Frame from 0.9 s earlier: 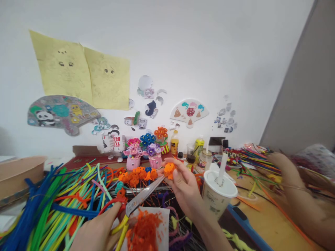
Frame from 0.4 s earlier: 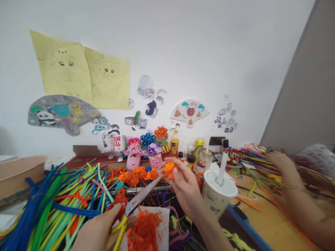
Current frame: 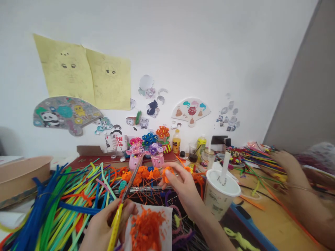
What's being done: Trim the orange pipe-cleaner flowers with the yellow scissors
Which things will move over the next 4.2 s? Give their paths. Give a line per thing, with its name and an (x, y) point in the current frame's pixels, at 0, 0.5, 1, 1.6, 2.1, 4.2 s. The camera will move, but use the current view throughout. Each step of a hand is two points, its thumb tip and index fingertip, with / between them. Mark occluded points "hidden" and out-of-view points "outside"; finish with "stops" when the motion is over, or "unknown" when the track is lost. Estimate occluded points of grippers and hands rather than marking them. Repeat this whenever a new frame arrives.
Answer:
yellow-handled scissors: (123, 199) (102, 202) (104, 205) (96, 204) hidden (91, 211)
orange pipe-cleaner flower: (167, 174) (158, 195) (162, 190) (163, 213) (159, 196) (156, 199)
left hand: (139, 211)/(131, 215) (126, 198)/(123, 209) (125, 204)/(123, 202) (121, 199)/(119, 207) unknown
right hand: (165, 170)/(163, 169) (151, 190)/(151, 195) (156, 178)/(155, 188) (153, 210)/(149, 221) (151, 206)/(145, 200) (144, 215)/(145, 203)

